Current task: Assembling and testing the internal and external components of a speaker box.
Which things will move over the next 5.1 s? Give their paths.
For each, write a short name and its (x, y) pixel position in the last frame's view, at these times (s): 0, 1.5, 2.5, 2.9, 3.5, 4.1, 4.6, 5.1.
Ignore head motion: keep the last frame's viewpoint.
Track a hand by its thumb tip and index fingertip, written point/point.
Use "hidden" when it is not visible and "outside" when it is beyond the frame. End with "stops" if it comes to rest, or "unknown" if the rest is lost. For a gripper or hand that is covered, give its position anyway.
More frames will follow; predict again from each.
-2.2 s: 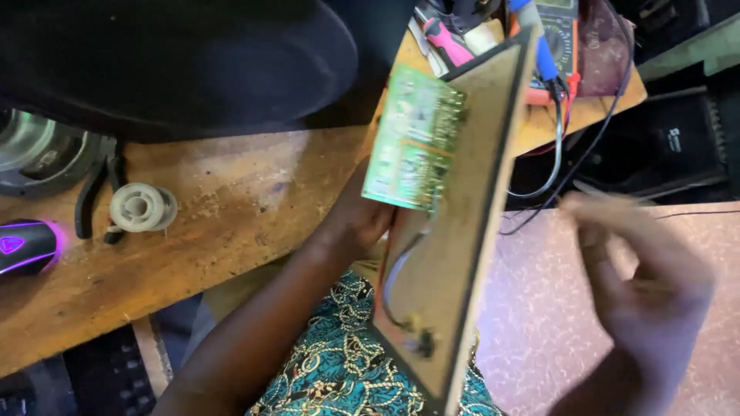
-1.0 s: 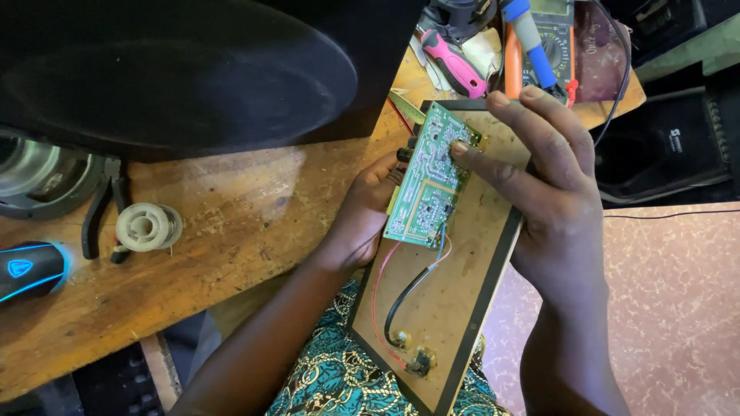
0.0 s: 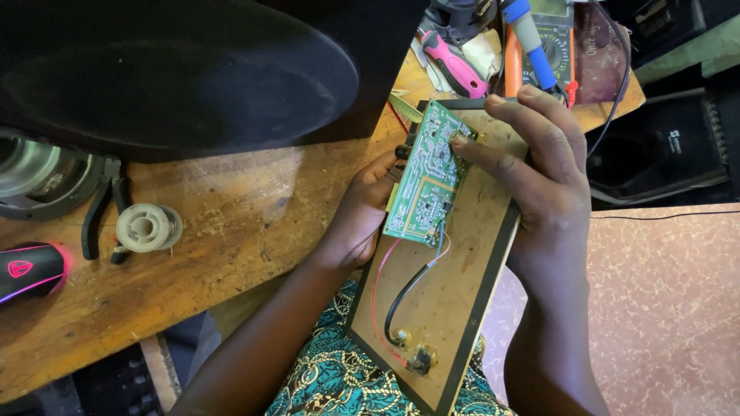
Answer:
wooden speaker back panel with green circuit board: (437, 250) (435, 249) (435, 249) (414, 239) (415, 255) (409, 263) (408, 269) (409, 270)
left hand: (414, 181)/(425, 156) (411, 167)/(422, 159) (410, 174)/(418, 164) (398, 176)/(409, 161) (391, 193)/(411, 181) (400, 192)/(394, 197) (404, 195)/(404, 197) (408, 193)/(416, 190)
right hand: (463, 164)/(458, 147) (465, 160)/(455, 135) (473, 157)/(467, 139) (474, 148)/(476, 133) (524, 129)/(498, 85) (444, 175)/(449, 137) (456, 181)/(457, 145) (448, 185)/(453, 152)

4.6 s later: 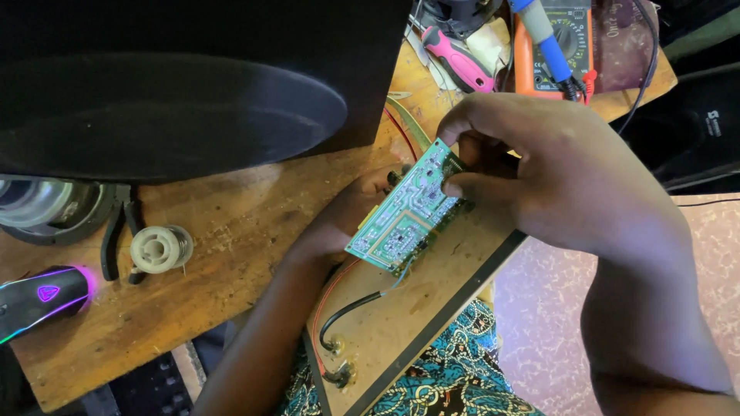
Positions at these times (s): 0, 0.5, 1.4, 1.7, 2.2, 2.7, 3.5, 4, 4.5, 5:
wooden speaker back panel with green circuit board: (414, 277) (415, 280) (412, 276) (412, 275) (412, 277) (412, 272) (414, 270) (417, 257) (421, 238) (445, 187)
left hand: (410, 198)/(410, 199) (413, 196)/(422, 193) (414, 191)/(428, 186) (413, 192)/(428, 182) (411, 196)/(427, 190) (405, 190)/(425, 179) (410, 184)/(429, 177) (413, 197)/(425, 183) (392, 205)/(402, 174) (2, 213)/outside
right hand: (460, 188)/(459, 151) (451, 194)/(454, 159) (454, 186)/(455, 156) (438, 190)/(454, 154) (443, 198)/(452, 155) (444, 199)/(455, 151) (468, 149)/(452, 149) (532, 184)/(491, 139) (556, 91)/(513, 97) (566, 37)/(526, 50)

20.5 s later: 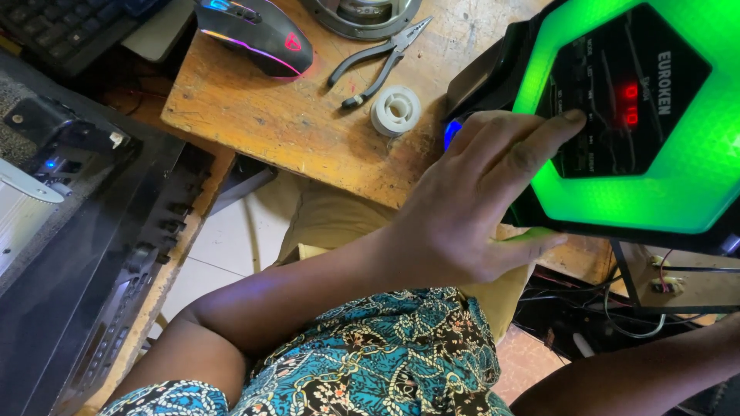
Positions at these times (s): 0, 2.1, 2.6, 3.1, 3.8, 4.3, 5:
wooden speaker back panel with green circuit board: hidden hidden hidden hidden (666, 319) (636, 317) (573, 307)
left hand: (571, 241)/(570, 118) (570, 239)/(548, 124) (576, 243)/(551, 127) (464, 107)/(432, 16) (582, 283)/(588, 263) (577, 247)/(583, 228) (577, 254)/(571, 233)

